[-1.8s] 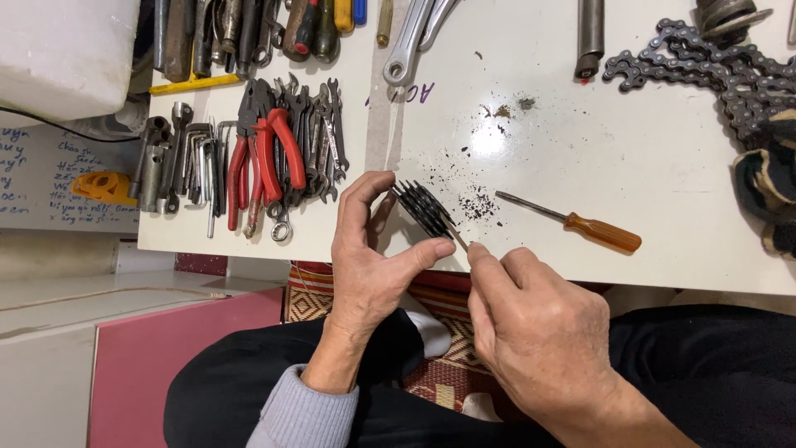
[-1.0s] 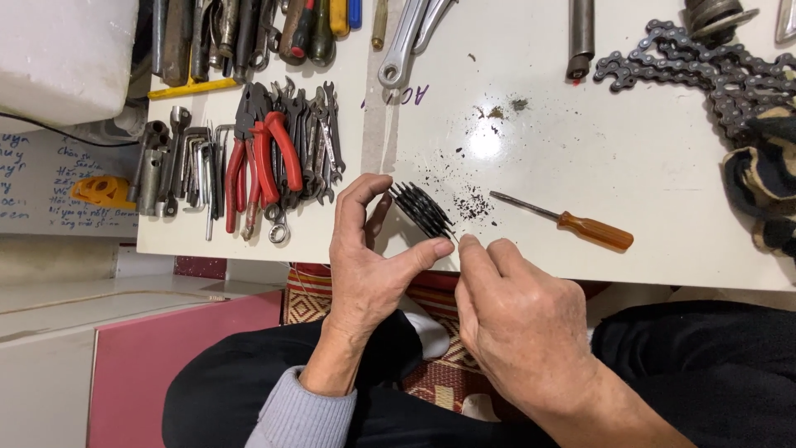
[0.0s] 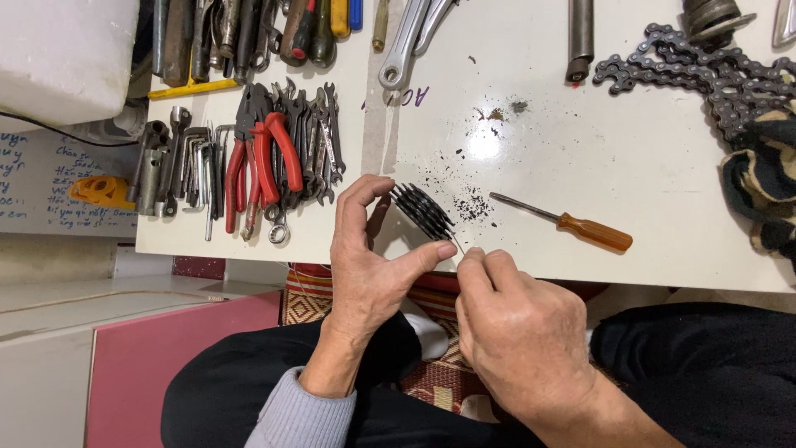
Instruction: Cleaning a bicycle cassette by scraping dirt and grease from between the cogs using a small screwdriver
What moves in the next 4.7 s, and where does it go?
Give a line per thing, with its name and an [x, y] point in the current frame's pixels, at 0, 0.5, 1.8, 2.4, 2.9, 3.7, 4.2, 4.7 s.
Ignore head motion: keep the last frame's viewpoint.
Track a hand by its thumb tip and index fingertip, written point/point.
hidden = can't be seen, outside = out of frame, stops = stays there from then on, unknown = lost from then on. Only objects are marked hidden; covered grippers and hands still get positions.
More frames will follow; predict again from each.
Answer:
black bicycle cassette: [423, 212] [421, 210] [420, 210] [421, 211] [421, 212] [418, 215] [404, 215] [407, 214]
yellow-handled utility knife: [459, 246] [456, 244] [461, 239] [459, 239] [459, 232] [457, 240] [449, 254] [444, 256]
left hand: [450, 253]/[395, 186] [449, 252]/[394, 182] [444, 249]/[392, 181] [457, 250]/[394, 182] [452, 256]/[397, 185] [424, 251]/[390, 188] [402, 239]/[375, 171] [406, 240]/[377, 174]
right hand: [477, 282]/[473, 252] [474, 277]/[469, 249] [480, 267]/[475, 241] [478, 268]/[476, 247] [485, 259]/[471, 233] [484, 263]/[471, 245] [476, 283]/[462, 264] [468, 281]/[458, 263]

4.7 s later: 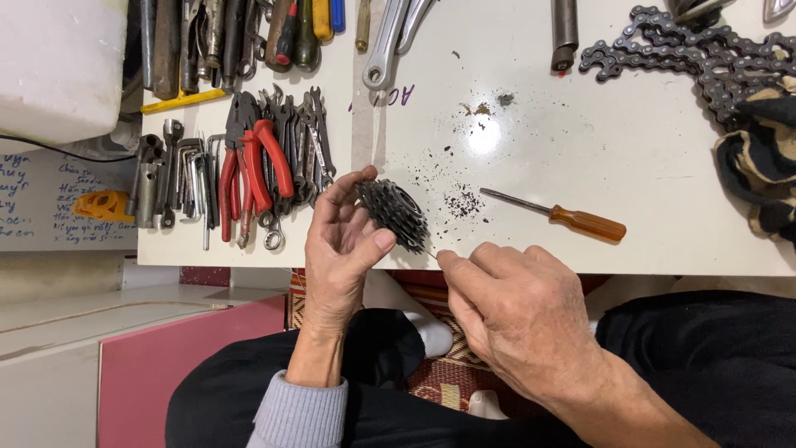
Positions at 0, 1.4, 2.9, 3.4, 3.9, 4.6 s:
yellow-handled utility knife: [430, 254] [434, 251] [439, 245] [446, 239] [450, 239] [435, 238]
left hand: [392, 239]/[364, 175] [389, 239]/[361, 174] [411, 247]/[372, 172] [422, 247]/[368, 165] [410, 250]/[361, 171] [414, 255]/[369, 171]
right hand: [456, 278]/[444, 261] [457, 273]/[448, 254] [462, 261]/[452, 252] [460, 255]/[456, 239] [467, 257]/[458, 242] [461, 255]/[449, 240]

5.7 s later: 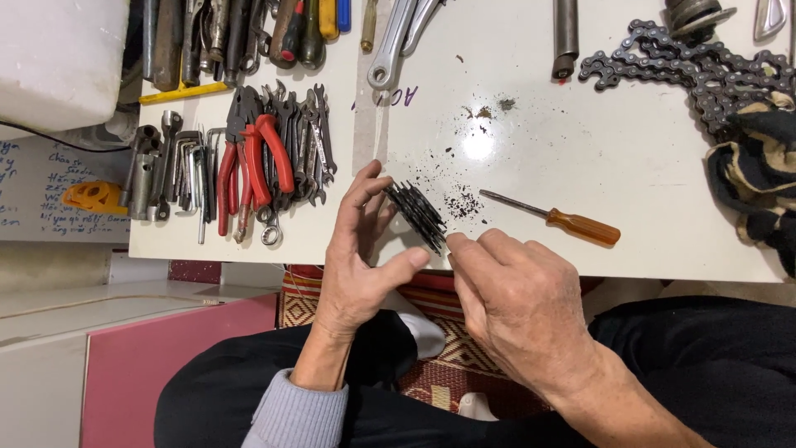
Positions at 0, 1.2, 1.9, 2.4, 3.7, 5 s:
black bicycle cassette: [417, 215] [407, 208] [407, 207] [411, 204] [373, 194] [376, 192]
yellow-handled utility knife: [444, 238] [442, 247] [442, 244] [447, 246] [452, 253] [523, 282]
left hand: [428, 264]/[390, 179] [422, 240]/[373, 174] [420, 239]/[376, 176] [427, 239]/[383, 175] [361, 210]/[338, 169] [372, 211]/[343, 166]
right hand: [463, 263]/[452, 243] [456, 276]/[450, 253] [456, 267]/[450, 246] [460, 261]/[461, 252] [485, 258]/[468, 247] [503, 246]/[494, 218]

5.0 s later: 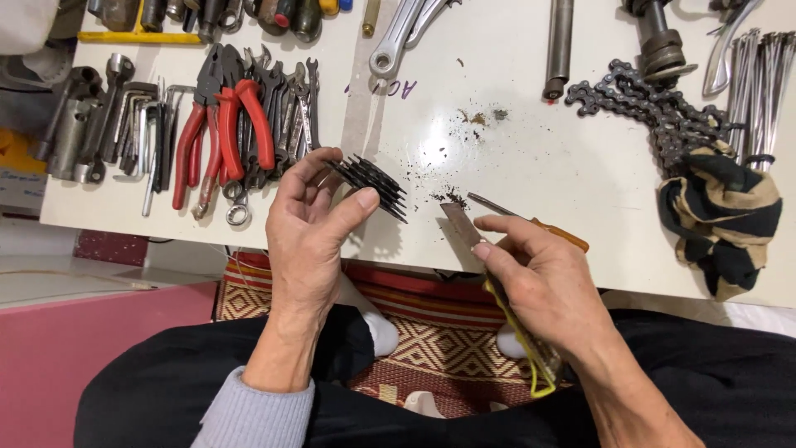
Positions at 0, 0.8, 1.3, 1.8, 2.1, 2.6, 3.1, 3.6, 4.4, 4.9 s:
black bicycle cassette: [371, 185] [366, 183] [372, 186] [376, 186] [377, 190] [393, 199] [411, 200] [419, 198] [429, 199] [428, 200]
yellow-handled utility knife: [498, 289] [525, 326] [505, 324] [474, 314] [493, 248] [474, 244] [455, 238] [464, 236] [463, 231] [457, 232]
left hand: [368, 204]/[337, 154] [368, 202]/[334, 153] [377, 206]/[342, 153] [382, 207]/[348, 153] [382, 212]/[348, 152] [394, 228]/[366, 160] [411, 234]/[379, 157] [421, 234]/[386, 156] [435, 237]/[403, 157] [435, 236]/[406, 161]
right hand: [484, 253]/[473, 227] [490, 302]/[491, 261] [470, 285]/[466, 257] [450, 289]/[443, 260] [465, 217]/[472, 172] [465, 252]/[461, 240] [472, 262]/[463, 245] [482, 260]/[472, 242] [480, 255]/[470, 240] [476, 257]/[461, 239]

